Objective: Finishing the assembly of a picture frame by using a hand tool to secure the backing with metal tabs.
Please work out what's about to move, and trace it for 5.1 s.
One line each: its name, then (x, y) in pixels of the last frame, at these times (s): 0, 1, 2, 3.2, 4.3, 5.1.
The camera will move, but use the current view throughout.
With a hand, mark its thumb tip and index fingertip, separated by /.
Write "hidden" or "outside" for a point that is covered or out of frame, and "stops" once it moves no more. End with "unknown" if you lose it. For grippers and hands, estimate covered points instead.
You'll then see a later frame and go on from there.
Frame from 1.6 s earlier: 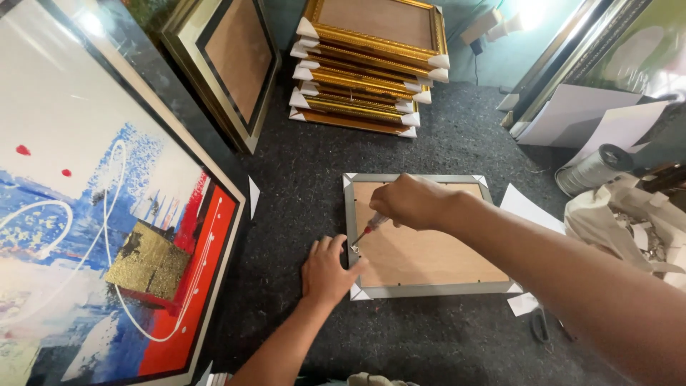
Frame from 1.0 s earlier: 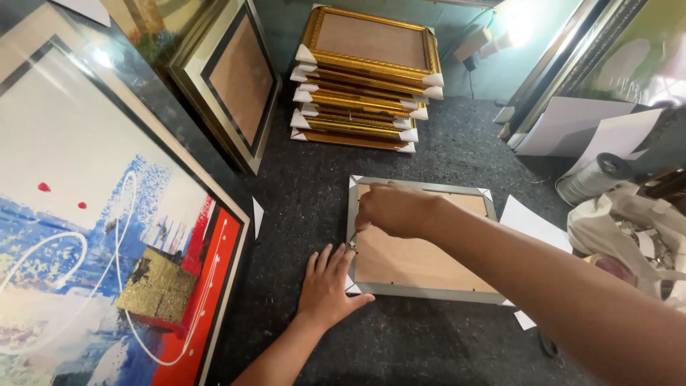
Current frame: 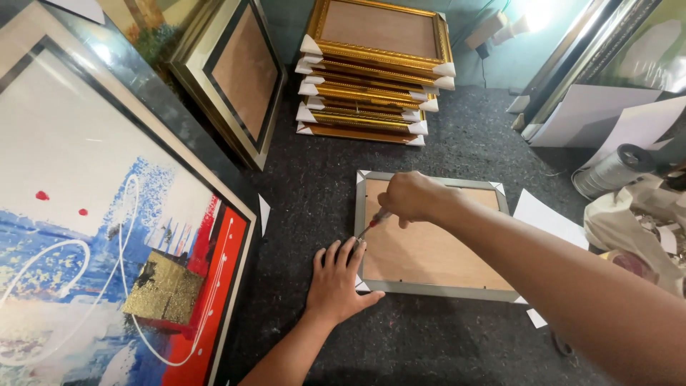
screwdriver with clear and red handle: (375, 221) (374, 223) (369, 220) (365, 216) (362, 214) (373, 215)
right hand: (401, 213)/(400, 215) (396, 206)/(370, 223) (368, 206)/(368, 208) (374, 201)/(362, 207) (357, 193)/(369, 197) (379, 194)/(389, 197)

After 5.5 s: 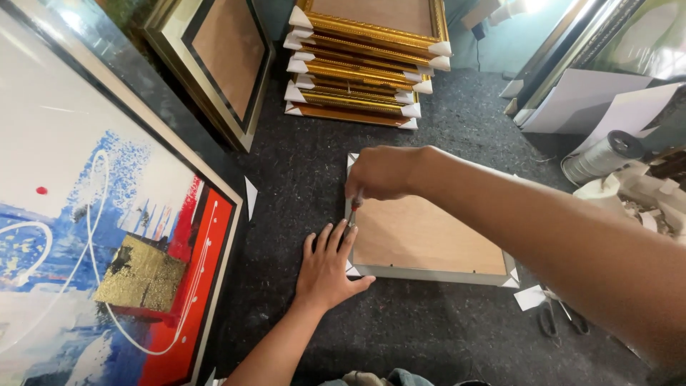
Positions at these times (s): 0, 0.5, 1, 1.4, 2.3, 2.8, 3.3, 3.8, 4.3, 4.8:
right hand: (360, 196)/(350, 203) (351, 168)/(357, 180) (365, 196)/(360, 200) (360, 184)/(370, 185) (374, 190)/(358, 187) (347, 181)/(360, 184) (358, 194)/(349, 200) (366, 195)/(379, 181) (345, 188)/(358, 187) (352, 198)/(346, 203)

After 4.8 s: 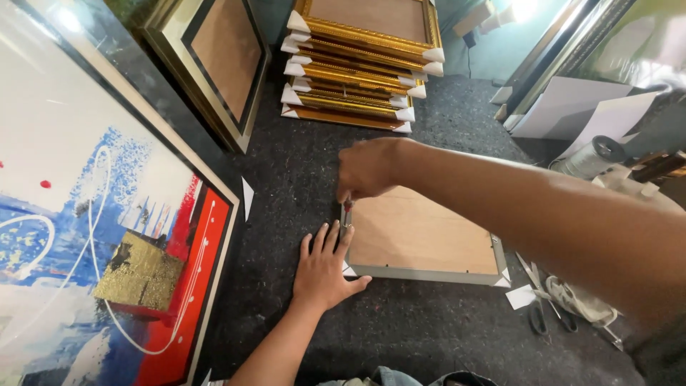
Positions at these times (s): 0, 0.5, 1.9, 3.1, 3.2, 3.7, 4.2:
screwdriver with clear and red handle: (347, 204) (351, 198) (346, 198) (355, 198) (356, 195) (361, 194) (359, 203)
right hand: (350, 198)/(344, 203) (343, 183)/(344, 158) (340, 180)/(346, 183) (344, 171)/(353, 173) (353, 163)/(361, 169) (371, 164)/(380, 171) (366, 187)/(378, 192)

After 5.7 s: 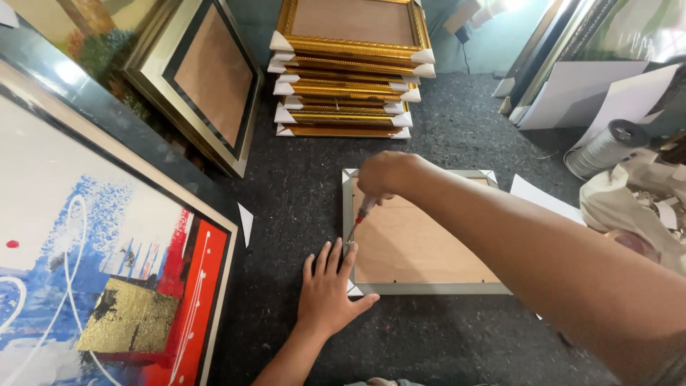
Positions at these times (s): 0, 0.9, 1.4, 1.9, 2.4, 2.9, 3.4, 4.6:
right hand: (384, 194)/(387, 203) (356, 198)/(380, 192) (353, 191)/(372, 198) (346, 196)/(370, 206) (366, 207)/(358, 218) (363, 198)/(355, 180) (366, 200)/(369, 196) (347, 202)/(380, 204)

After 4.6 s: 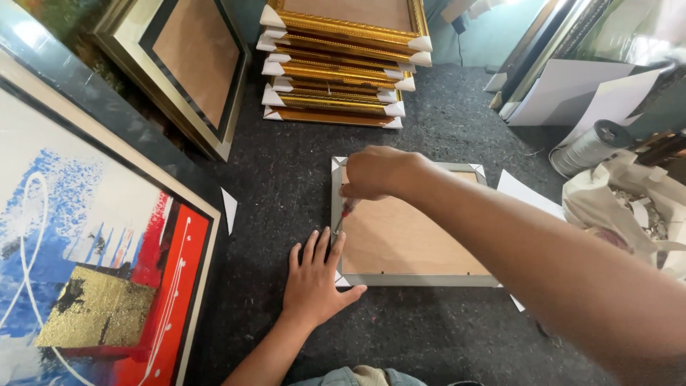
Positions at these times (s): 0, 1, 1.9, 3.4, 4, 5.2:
right hand: (339, 191)/(373, 195) (357, 177)/(374, 182) (346, 187)/(330, 179) (345, 198)/(335, 193) (353, 197)/(354, 185) (339, 177)/(374, 191)

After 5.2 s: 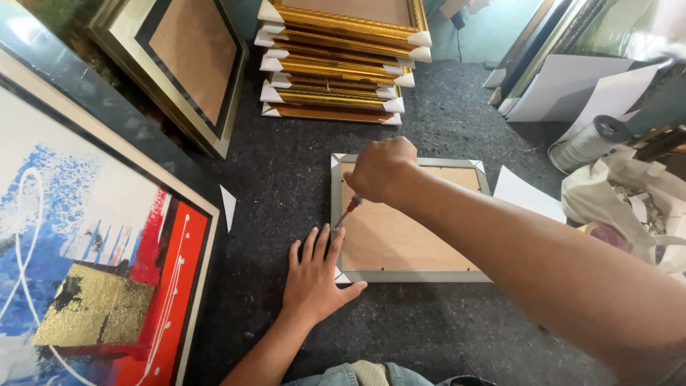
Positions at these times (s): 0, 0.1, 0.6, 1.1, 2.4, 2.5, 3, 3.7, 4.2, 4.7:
right hand: (342, 172)/(377, 186) (351, 186)/(368, 164) (369, 181)/(367, 181) (347, 200)/(344, 210) (371, 183)/(347, 209) (338, 204)/(350, 206) (345, 196)/(333, 182) (367, 193)/(350, 186) (344, 180)/(373, 186) (343, 181)/(357, 185)

